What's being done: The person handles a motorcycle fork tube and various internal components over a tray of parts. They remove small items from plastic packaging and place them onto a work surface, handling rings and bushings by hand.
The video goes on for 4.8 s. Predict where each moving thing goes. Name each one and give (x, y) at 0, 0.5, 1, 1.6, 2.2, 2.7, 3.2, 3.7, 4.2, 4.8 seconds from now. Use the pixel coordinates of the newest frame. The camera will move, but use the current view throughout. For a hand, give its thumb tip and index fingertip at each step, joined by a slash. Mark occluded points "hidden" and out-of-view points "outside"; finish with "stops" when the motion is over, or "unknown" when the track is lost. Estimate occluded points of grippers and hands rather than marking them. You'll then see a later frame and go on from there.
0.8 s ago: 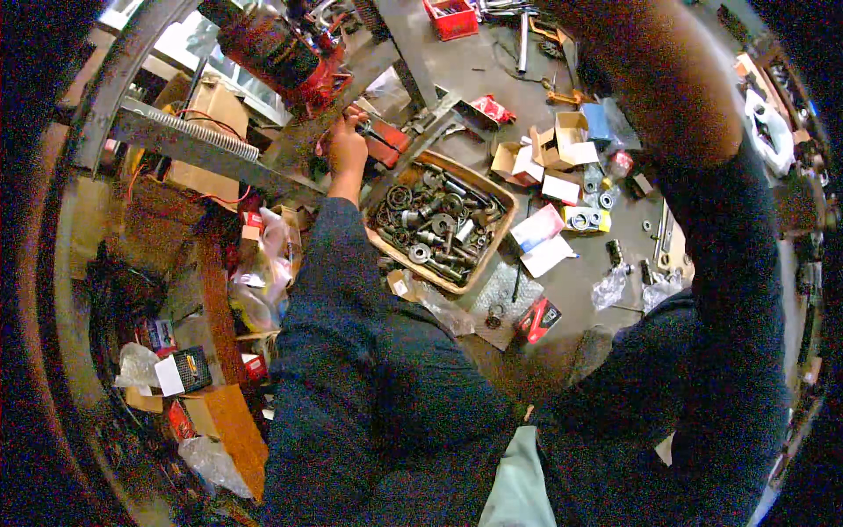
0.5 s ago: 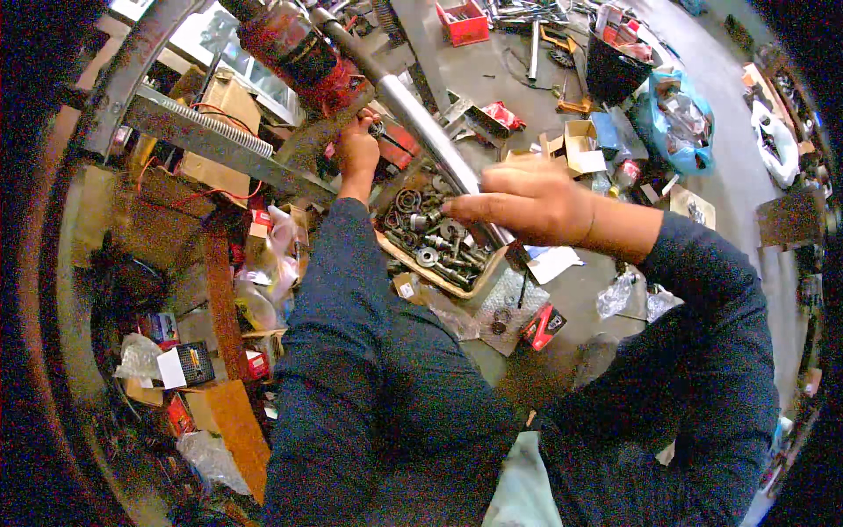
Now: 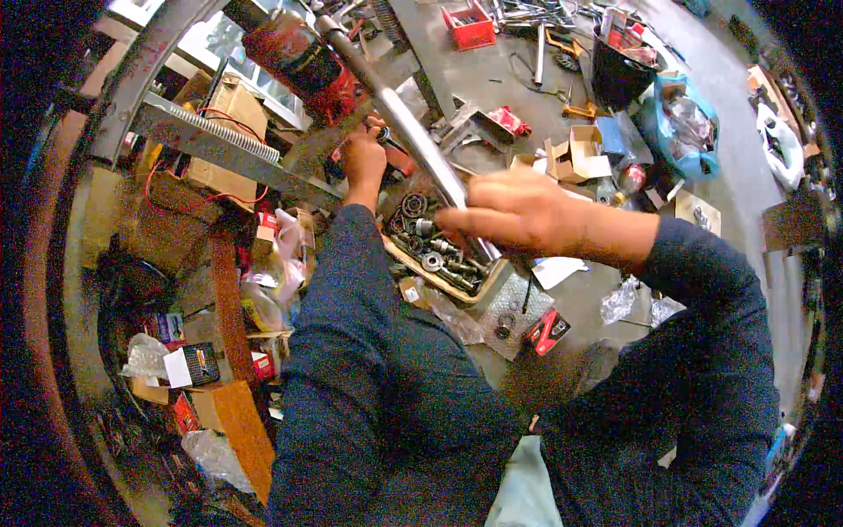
long silver pipe handle: (411, 134) (468, 148) stops
short steel pin: hidden hidden hidden (518, 267) (582, 287) (590, 292) stops
steel camshaft: (382, 134) (376, 142) (525, 185) hidden hidden (628, 283) stops
left hand: (372, 127)/(377, 128) (373, 139)/(373, 130) (540, 191)/(540, 178) (502, 273)/(498, 263) (571, 292)/(565, 292) (538, 207)/(537, 206) (429, 190)/(427, 180) (419, 194)/(416, 187) (462, 185)/(461, 187) (608, 276)/(621, 258)
right hand: (473, 219)/(440, 205) (508, 152)/(506, 118) (556, 157)/(532, 161) (594, 309)/(596, 305) (614, 301)/(617, 302) (614, 308)/(615, 304) (609, 326)/(605, 317) (655, 285)/(655, 272) (638, 282)/(640, 267) (628, 298)/(634, 286)

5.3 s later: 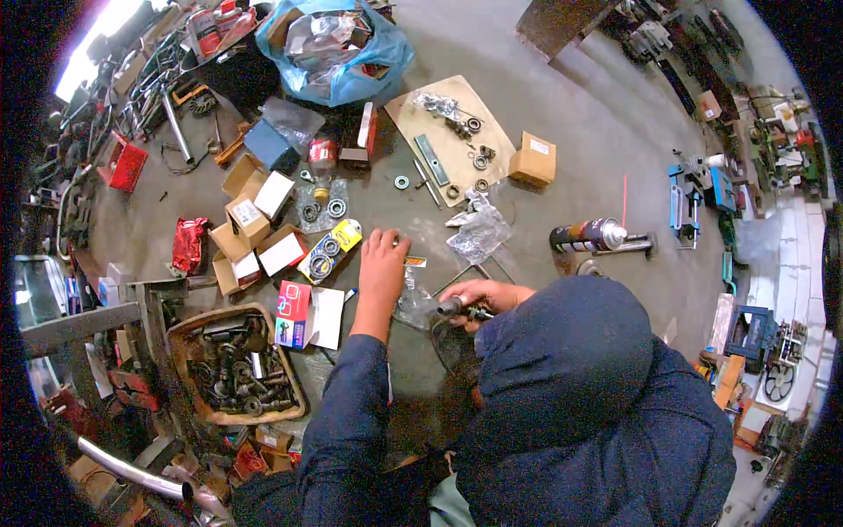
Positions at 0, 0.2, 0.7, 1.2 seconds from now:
steel camshaft: (474, 312) (478, 314) (438, 275) (413, 305)
steel camshaft: (395, 262) (398, 269) (407, 289) (399, 310)
steel camshaft: (452, 307) (465, 306) (452, 294) (429, 300)
left hand: (398, 256)/(407, 239) (397, 249)/(399, 235) (397, 261)/(415, 258) (385, 282)/(417, 277)
right hand: (460, 299)/(438, 304) (471, 306)/(454, 307) (428, 286)/(426, 278) (425, 290)/(416, 268)

